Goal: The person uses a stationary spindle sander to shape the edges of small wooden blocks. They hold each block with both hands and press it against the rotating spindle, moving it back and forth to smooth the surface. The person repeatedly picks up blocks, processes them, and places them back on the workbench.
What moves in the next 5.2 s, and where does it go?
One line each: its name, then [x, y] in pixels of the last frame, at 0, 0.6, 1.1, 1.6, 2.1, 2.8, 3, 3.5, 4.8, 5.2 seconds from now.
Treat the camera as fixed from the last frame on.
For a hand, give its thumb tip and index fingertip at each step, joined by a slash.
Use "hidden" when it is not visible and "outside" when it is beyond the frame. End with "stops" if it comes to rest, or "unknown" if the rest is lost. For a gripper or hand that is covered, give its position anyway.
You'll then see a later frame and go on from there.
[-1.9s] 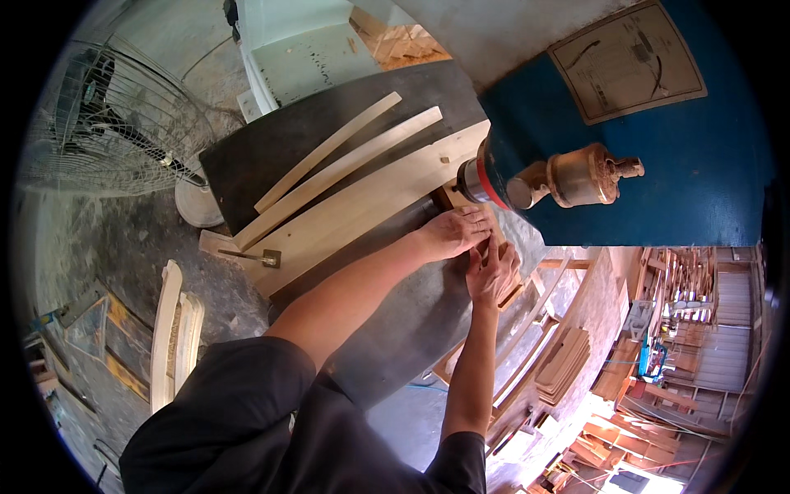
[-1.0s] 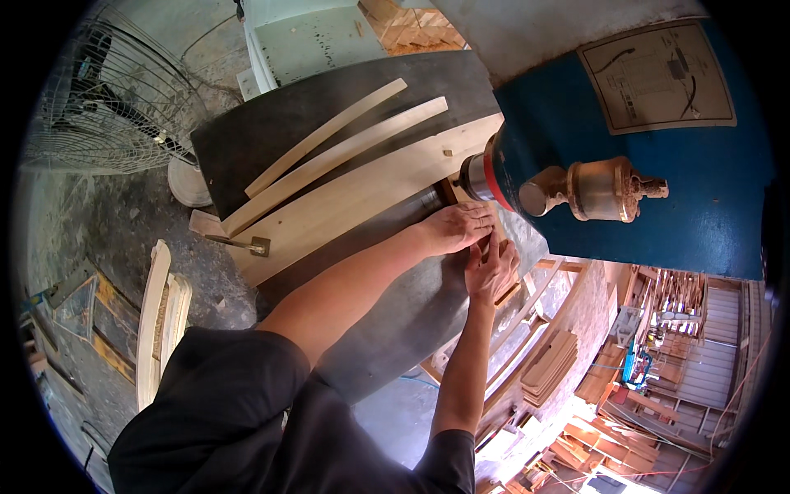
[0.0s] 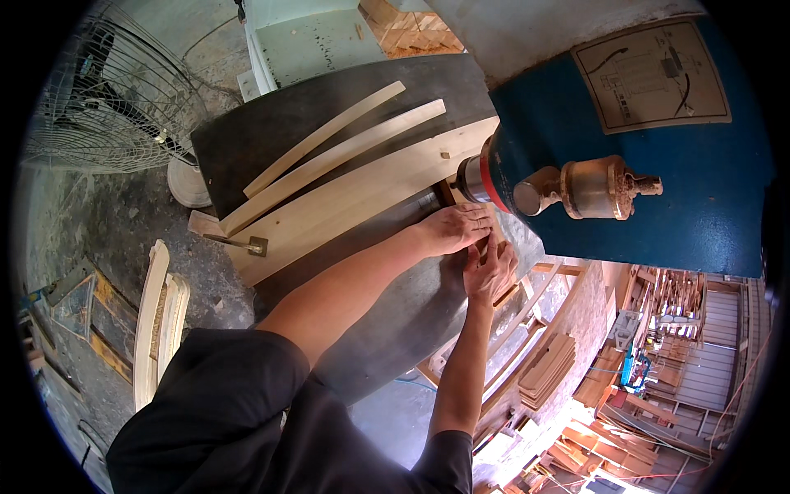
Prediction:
slotted wooden block: [485, 238] [485, 239] [486, 238] [486, 238] [487, 237] [499, 243] [482, 265] [416, 319] [416, 321] [417, 310]
longer pale wooden strip: [327, 162] [327, 162] [327, 162] [327, 162] [327, 162] [327, 162] [327, 162] [350, 145] [361, 237] [362, 238]
left hand: [476, 237]/[490, 229] [476, 236]/[491, 229] [478, 236]/[491, 229] [479, 235]/[491, 228] [480, 234]/[492, 228] [485, 238]/[502, 228] [476, 282]/[487, 271] [326, 153]/[320, 140] [313, 243]/[328, 220] [335, 233]/[356, 209]
right hand: [474, 246]/[493, 232] [474, 246]/[493, 231] [474, 246]/[494, 230] [473, 245]/[494, 229] [474, 244]/[495, 229] [485, 242]/[502, 229] [475, 282]/[495, 266] [399, 330]/[430, 315] [396, 322]/[426, 310] [397, 310]/[425, 296]

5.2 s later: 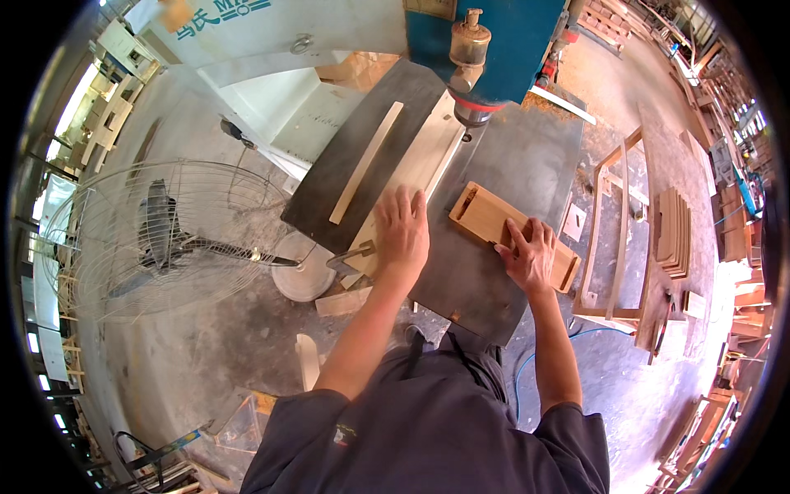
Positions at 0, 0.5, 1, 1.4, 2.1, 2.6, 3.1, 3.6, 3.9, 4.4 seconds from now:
slotted wooden block: [513, 236] [506, 195] [509, 189] [511, 182] [515, 177] stops
longer pale wooden strip: [426, 198] [425, 185] [407, 178] stops
left hand: [416, 217]/[417, 191] [426, 204]/[427, 175] [477, 206]/[480, 182] [499, 193]/[494, 173] unknown
right hand: [500, 247]/[511, 220] [492, 206]/[498, 180] [501, 202]/[500, 175] [508, 188]/[503, 168] [511, 183]/[506, 163] stops

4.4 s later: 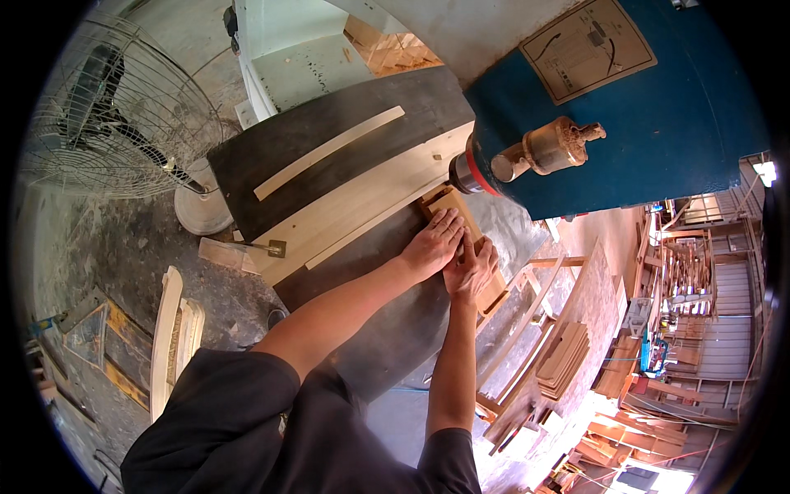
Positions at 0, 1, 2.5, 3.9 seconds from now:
slotted wooden block: [467, 247] [471, 245] [480, 241] [484, 236]
left hand: [453, 247]/[460, 227] [458, 243]/[465, 224] [466, 237]/[474, 218] [472, 231]/[478, 214]
right hand: [459, 247]/[467, 228] [462, 246]/[470, 225] [471, 237]/[479, 219] [475, 233]/[482, 216]

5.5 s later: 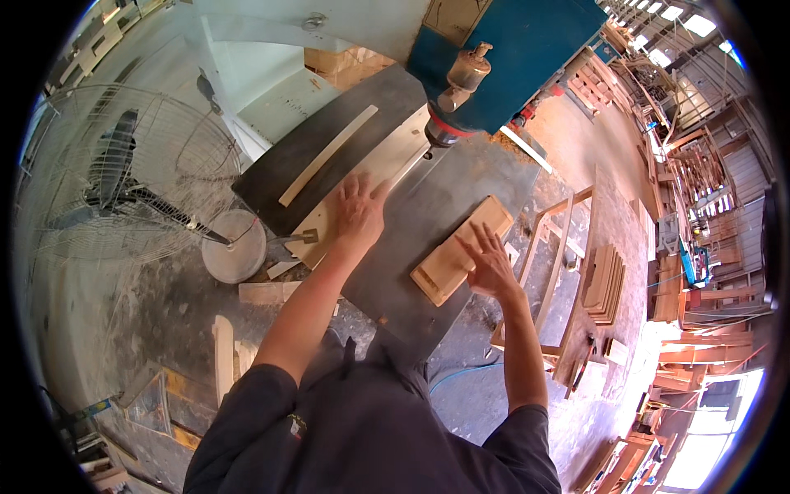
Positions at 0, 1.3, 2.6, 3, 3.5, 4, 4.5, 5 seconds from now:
slotted wooden block: [462, 249] [453, 213] [462, 204] [462, 203] [464, 201] [466, 198] [470, 196] [472, 194]
longer pale wooden strip: [379, 198] [397, 185] stops
left hand: [375, 203]/[385, 182] [411, 219]/[419, 200] [450, 209]/[449, 190] [452, 210]/[453, 191] [454, 205]/[456, 187] [457, 202]/[458, 183] [460, 200]/[461, 181] [461, 197]/[463, 178]
right hand: [472, 268]/[459, 236] [438, 215]/[441, 192] [456, 205]/[459, 184] [455, 203]/[458, 184] [459, 200]/[462, 182] [459, 197]/[463, 179] [461, 194]/[465, 176] [466, 193]/[467, 173]

